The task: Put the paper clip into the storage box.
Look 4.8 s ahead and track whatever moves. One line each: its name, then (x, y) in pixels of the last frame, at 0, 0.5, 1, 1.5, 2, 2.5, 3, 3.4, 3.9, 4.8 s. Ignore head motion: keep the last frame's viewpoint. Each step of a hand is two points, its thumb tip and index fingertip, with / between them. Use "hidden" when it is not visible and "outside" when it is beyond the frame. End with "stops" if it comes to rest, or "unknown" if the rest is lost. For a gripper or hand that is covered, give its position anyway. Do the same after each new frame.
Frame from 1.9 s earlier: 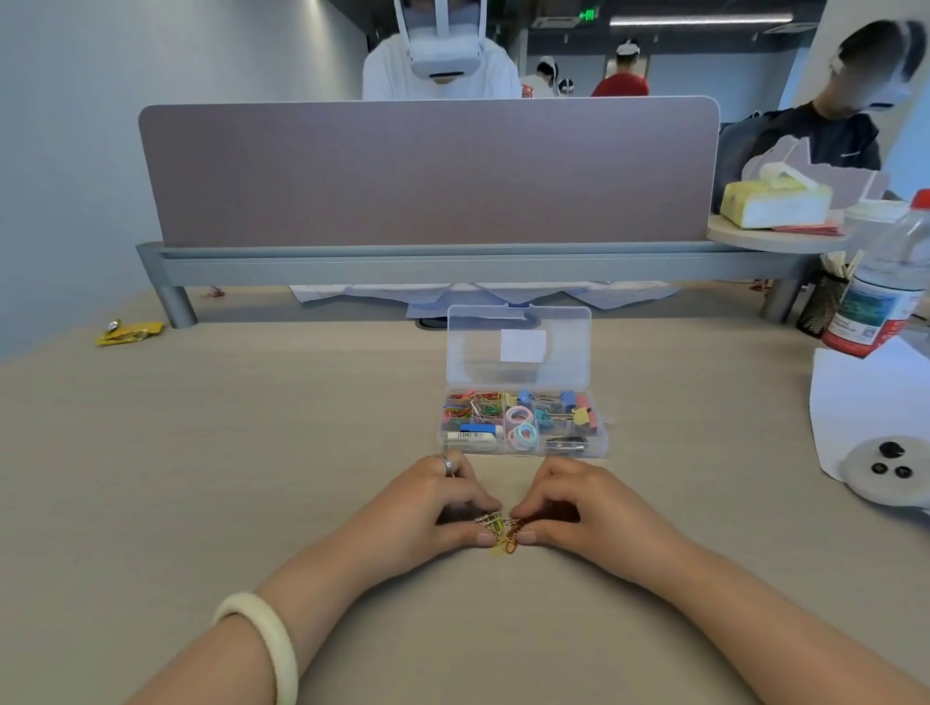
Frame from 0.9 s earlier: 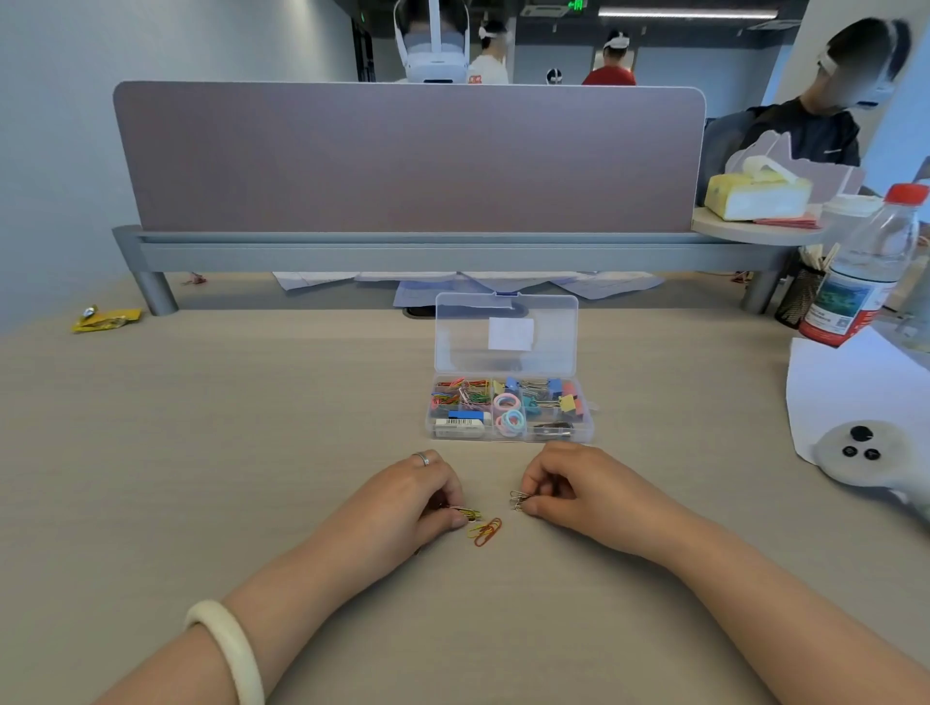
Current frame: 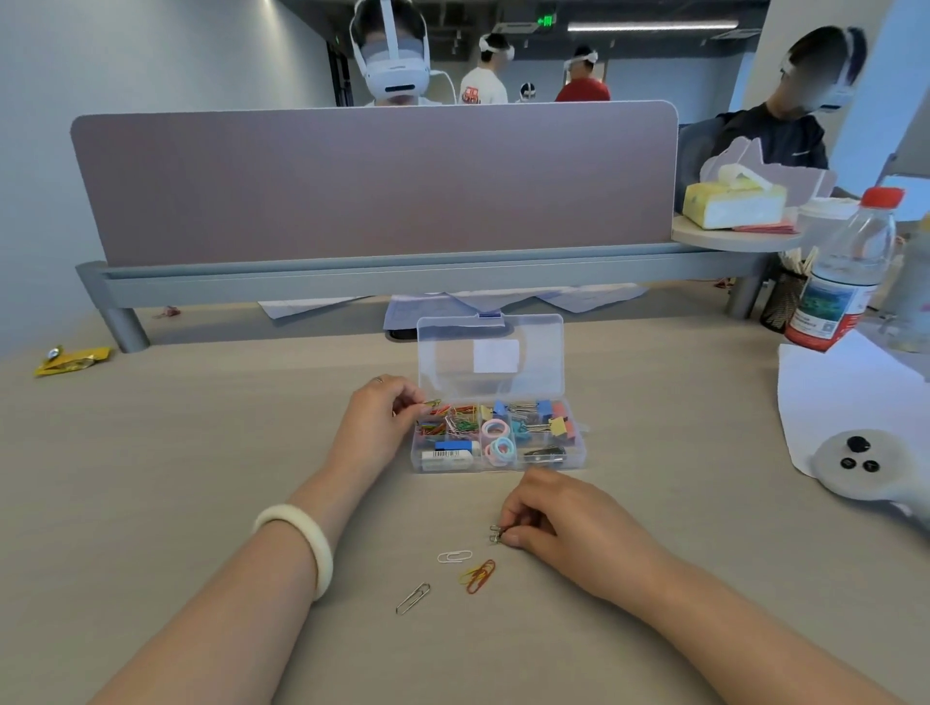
yellow-green paper clip: (432, 406) (444, 422) hidden hidden hidden hidden hidden hidden hidden hidden
orange paper clip: (481, 576) (481, 576) (481, 576) (481, 576) (484, 571) (485, 563) (478, 553) (477, 546) (467, 517) (443, 405)
small bunch of metal paper clips: (496, 533) (498, 531) (502, 531) (505, 533) (517, 543) (513, 550) (520, 537) (506, 532) (508, 502) (500, 405)
white paper clip: (455, 557) (455, 557) (455, 557) (455, 557) (454, 559) hidden hidden hidden hidden (441, 537)
silver paper clip: (414, 597) (414, 597) (414, 597) (438, 583) (461, 569) (457, 561) (453, 554) hidden hidden hidden
dark metal paper clip: hidden hidden hidden hidden (552, 567) (534, 558) (537, 548) stops
left hand: (427, 408)/(425, 405) (436, 419)/(439, 417) (466, 518)/(463, 498) (439, 576)/(432, 577) (502, 598)/(467, 527) (484, 552)/(475, 537) (492, 560)/(485, 519) (483, 538)/(471, 531) (460, 504)/(452, 496) (440, 400)/(442, 401)
right hand: (496, 527)/(494, 518) (501, 530)/(502, 523) (506, 533)/(507, 528) (508, 534)/(516, 533) (523, 537)/(517, 530) (513, 545)/(511, 533) (535, 563)/(512, 518) (509, 535)/(512, 526) (513, 491)/(518, 494) (498, 399)/(503, 410)

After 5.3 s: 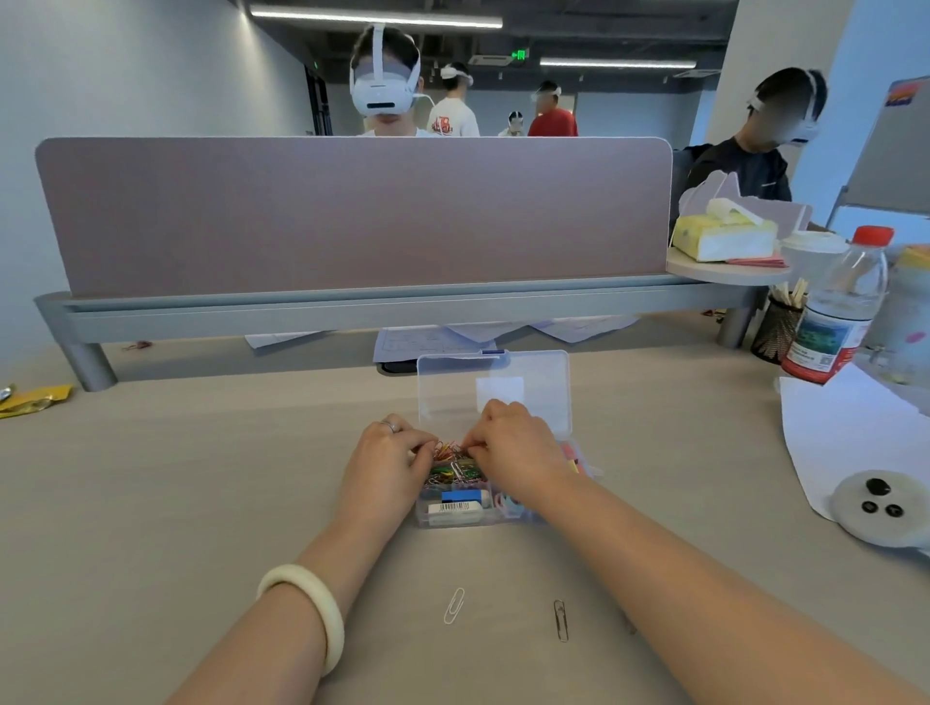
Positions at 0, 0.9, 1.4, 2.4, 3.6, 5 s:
white paper clip: (455, 606) hidden hidden (439, 495) hidden hidden
silver paper clip: (629, 624) (575, 629) hidden hidden hidden hidden
left hand: (428, 442)/(437, 439) (502, 609)/(503, 605) (506, 604)/(500, 595) (435, 494)/(445, 501) (446, 469)/(454, 453) (429, 453)/(450, 450)
right hand: (469, 435)/(458, 435) (574, 642)/(570, 623) (549, 631)/(547, 615) (528, 517)/(549, 532) (482, 446)/(448, 442) (483, 449)/(457, 462)

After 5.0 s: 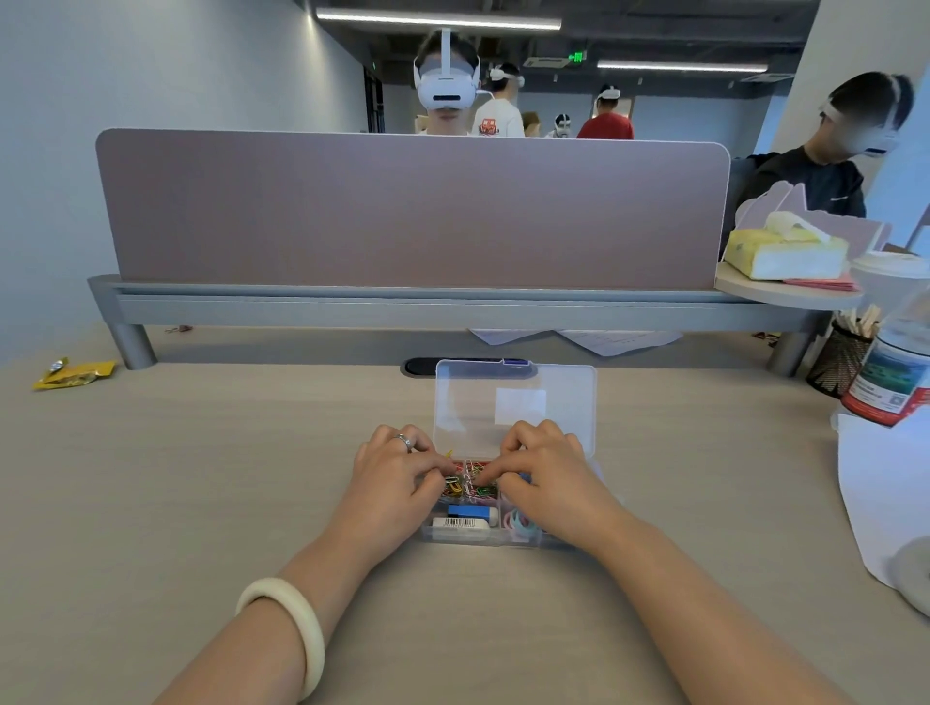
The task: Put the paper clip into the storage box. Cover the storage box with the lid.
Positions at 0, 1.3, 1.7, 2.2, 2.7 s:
clear plastic storage box with hinged lid: (511, 472) (526, 513) (516, 516) (509, 520) (516, 517)
left hand: (437, 464)/(461, 461) (451, 496)/(447, 470) (448, 550)/(439, 519) (445, 547)/(438, 524) (440, 551)/(433, 517)
right hand: (496, 464)/(467, 475) (612, 492)/(594, 473) (602, 544)/(587, 510) (518, 544)/(532, 500) (524, 555)/(525, 531)

